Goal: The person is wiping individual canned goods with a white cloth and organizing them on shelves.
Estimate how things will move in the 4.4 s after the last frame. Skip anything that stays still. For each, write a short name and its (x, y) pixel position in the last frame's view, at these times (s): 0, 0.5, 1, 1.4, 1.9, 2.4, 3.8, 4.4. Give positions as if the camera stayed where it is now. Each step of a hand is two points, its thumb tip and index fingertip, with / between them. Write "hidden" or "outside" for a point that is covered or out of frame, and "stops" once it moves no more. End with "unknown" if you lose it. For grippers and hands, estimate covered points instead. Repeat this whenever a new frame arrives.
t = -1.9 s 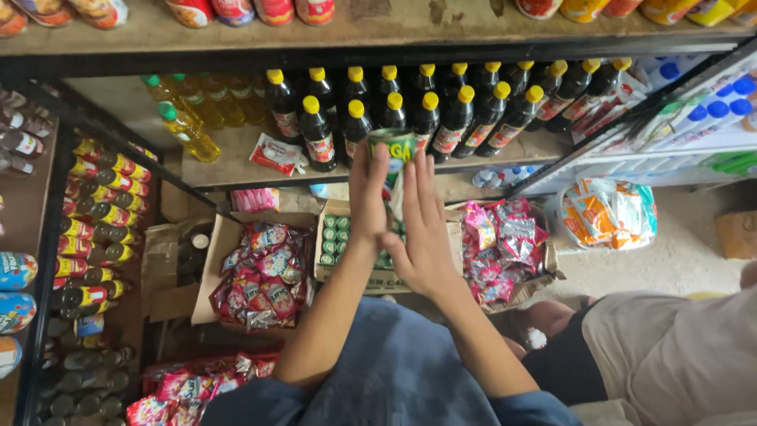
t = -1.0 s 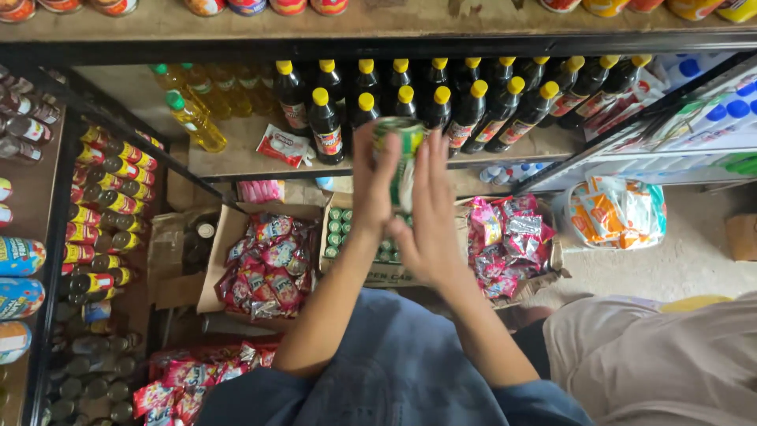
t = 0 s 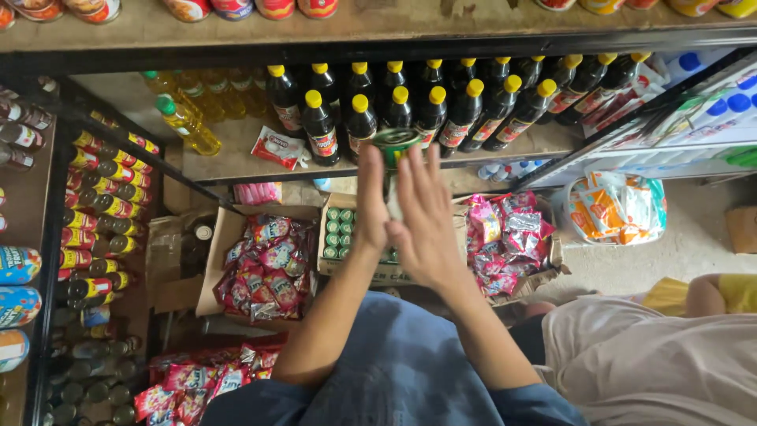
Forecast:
green Mega sardines can: (396, 157) (420, 159) (446, 166) (425, 163) (405, 160) (397, 164) (407, 181) (414, 180)
white wiping cloth: (395, 199) (429, 192) (460, 184) (427, 197) (411, 189) (410, 188) (434, 176) (437, 164)
left hand: (372, 144)/(378, 119) (424, 154)/(416, 131) (445, 161)/(448, 145) (430, 145)/(421, 130) (398, 163)/(409, 138) (403, 165)/(398, 142) (423, 193)/(418, 154) (430, 193)/(423, 152)
right hand: (393, 221)/(403, 157) (422, 219)/(450, 140) (449, 207)/(482, 135) (417, 225)/(449, 146) (398, 213)/(430, 140) (398, 206)/(429, 135) (441, 180)/(435, 182) (443, 173)/(434, 169)

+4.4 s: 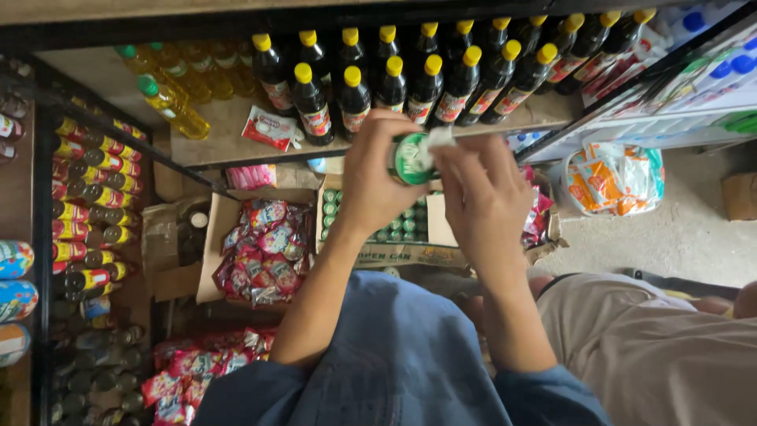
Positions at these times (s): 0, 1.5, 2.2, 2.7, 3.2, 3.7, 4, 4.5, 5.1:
green Mega sardines can: (412, 160) (416, 158) (415, 158) (414, 151) (392, 139) (407, 143) (405, 140) (406, 137) (392, 118)
white wiping cloth: (435, 142) (427, 154) (436, 150) (409, 157) (452, 138) (409, 133) (419, 134) (412, 151) (382, 148)
left hand: (429, 173)/(420, 130) (441, 166)/(428, 133) (435, 171)/(422, 128) (434, 162)/(422, 128) (418, 139)/(388, 109) (371, 112)/(418, 120) (374, 113)/(418, 122) (376, 108)/(424, 118) (367, 94)/(409, 110)
right hand: (441, 152)/(431, 148) (424, 158)/(422, 154) (437, 155)/(436, 155) (414, 162)/(412, 161) (447, 138)/(458, 132) (417, 143)/(410, 145) (426, 144)/(419, 147) (421, 157)/(414, 163) (400, 155)/(399, 157)

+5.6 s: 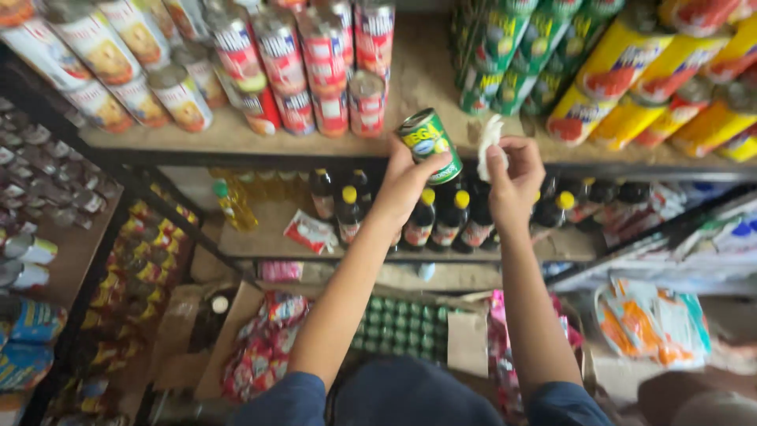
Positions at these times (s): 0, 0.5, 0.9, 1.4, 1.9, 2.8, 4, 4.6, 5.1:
green Mega sardines can: (429, 146) (431, 78) (429, 48) (436, 16) (443, 8) (441, 12) hidden hidden hidden
white wiping cloth: (490, 144) (462, 145) (466, 161) (464, 158) (465, 155) (460, 153) (449, 139) (397, 311) (386, 368)
left hand: (453, 158)/(421, 130) (443, 99)/(419, 60) (436, 61)/(416, 36) (436, 36)/(417, 24) (439, 44)/(419, 19) (439, 57)/(427, 31) (429, 133)/(432, 98) (365, 304)/(372, 292) (346, 377)/(351, 363)
right hand: (491, 150)/(498, 150) (463, 154)/(468, 152) (472, 168)/(471, 166) (469, 164)/(468, 162) (469, 160)/(468, 158) (467, 160)/(466, 158) (455, 159)/(457, 154) (403, 315)/(402, 311) (392, 376)/(392, 372)

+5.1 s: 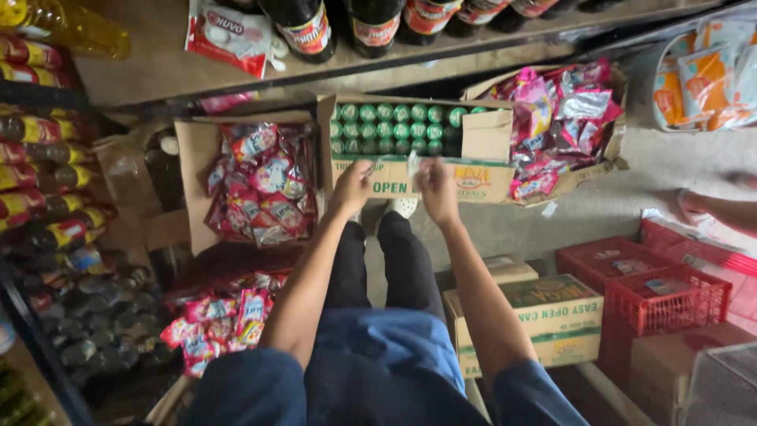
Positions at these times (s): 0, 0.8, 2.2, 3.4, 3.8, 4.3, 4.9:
white wiping cloth: (414, 164) (414, 163) (473, 191) (479, 159) (549, 204) (569, 291) (660, 395)
green Mega sardines can: hidden hidden hidden (457, 166) (491, 213) (530, 260) (667, 344)
left hand: (368, 182)/(370, 166) (400, 158)/(405, 144) (437, 142)/(447, 118) (456, 143)/(471, 130) (490, 194)/(508, 174) (541, 243)/(533, 227) (680, 340)/(679, 325)
right hand: (423, 173)/(421, 167) (418, 166)/(415, 161) (477, 193)/(478, 190) (479, 181)/(479, 159) (474, 275)/(525, 216) (498, 342)/(552, 291) (565, 415)/(644, 397)

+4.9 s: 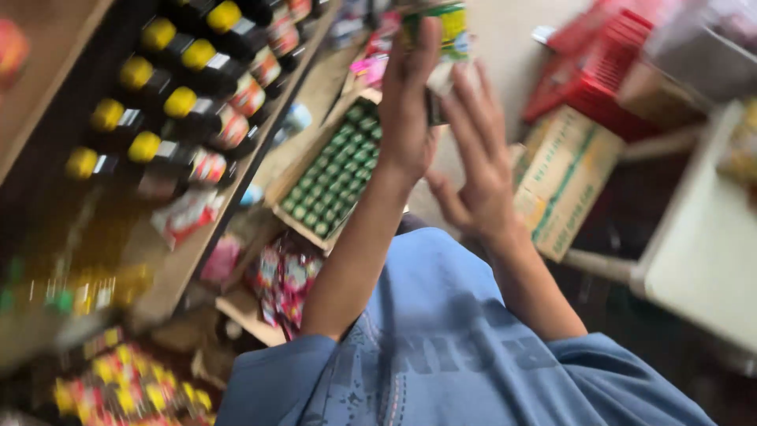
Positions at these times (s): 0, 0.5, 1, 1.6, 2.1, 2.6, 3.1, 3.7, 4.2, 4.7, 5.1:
white wiping cloth: (442, 78) (583, 102) (565, 101) (523, 84) (341, 99) (183, 194) (144, 162) (159, 161) (179, 176) (192, 168) (155, 150)
green Mega sardines can: (440, 50) (584, 80) (560, 65) (505, 66) (339, 70) (198, 172) (221, 174) (179, 148) (176, 150) (181, 146) (187, 146)
left hand: (429, 37)/(434, 32) (588, 52)/(580, 63) (557, 47)/(546, 56) (487, 51)/(498, 55) (316, 70)/(324, 66) (177, 184)/(171, 164) (232, 198)/(185, 165) (172, 171)/(159, 134) (152, 169)/(161, 136) (152, 155)/(145, 132) (159, 169)/(166, 133)
right hand: (430, 167)/(446, 93) (544, 173)/(579, 115) (538, 174)/(558, 115) (502, 166)/(516, 94) (373, 180)/(348, 111) (261, 245)/(194, 206) (244, 224)/(166, 183) (252, 223)/(176, 180) (265, 228)/(188, 188) (274, 226)/(201, 183) (243, 212)/(170, 169)

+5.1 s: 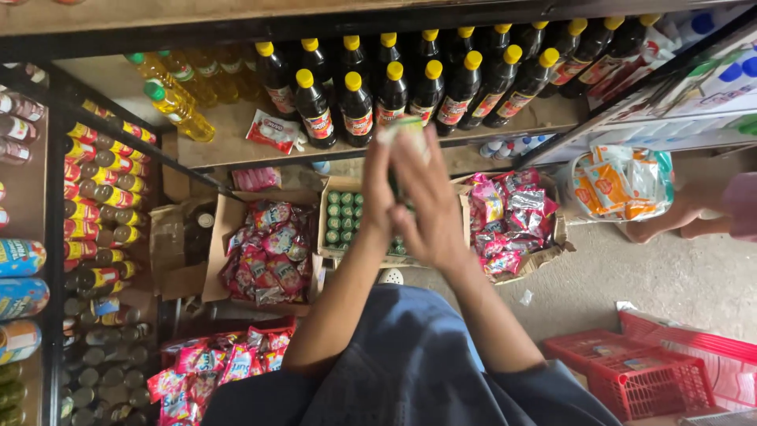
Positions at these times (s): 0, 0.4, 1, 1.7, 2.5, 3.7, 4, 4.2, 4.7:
white wiping cloth: (405, 137) (418, 114) (437, 144) (418, 184) (404, 175) (423, 123) (401, 176) (423, 119) (433, 115)
green Mega sardines can: (405, 144) (412, 164) (418, 175) (419, 164) (404, 153) (413, 175) (401, 141) (415, 182) (426, 173)
left hand: (379, 137)/(403, 125) (415, 146)/(410, 118) (411, 139)/(433, 131) (405, 148)/(415, 136) (379, 144)/(399, 142) (406, 140)/(418, 120) (383, 128)/(392, 111) (410, 138)/(421, 118) (421, 139)/(437, 122)
right hand: (396, 219)/(393, 150) (407, 192)/(405, 125) (411, 220)/(420, 157) (407, 244)/(410, 189) (391, 243)/(391, 183) (417, 206)/(412, 141) (399, 235)/(395, 182) (413, 211)/(416, 138) (419, 198)/(427, 129)

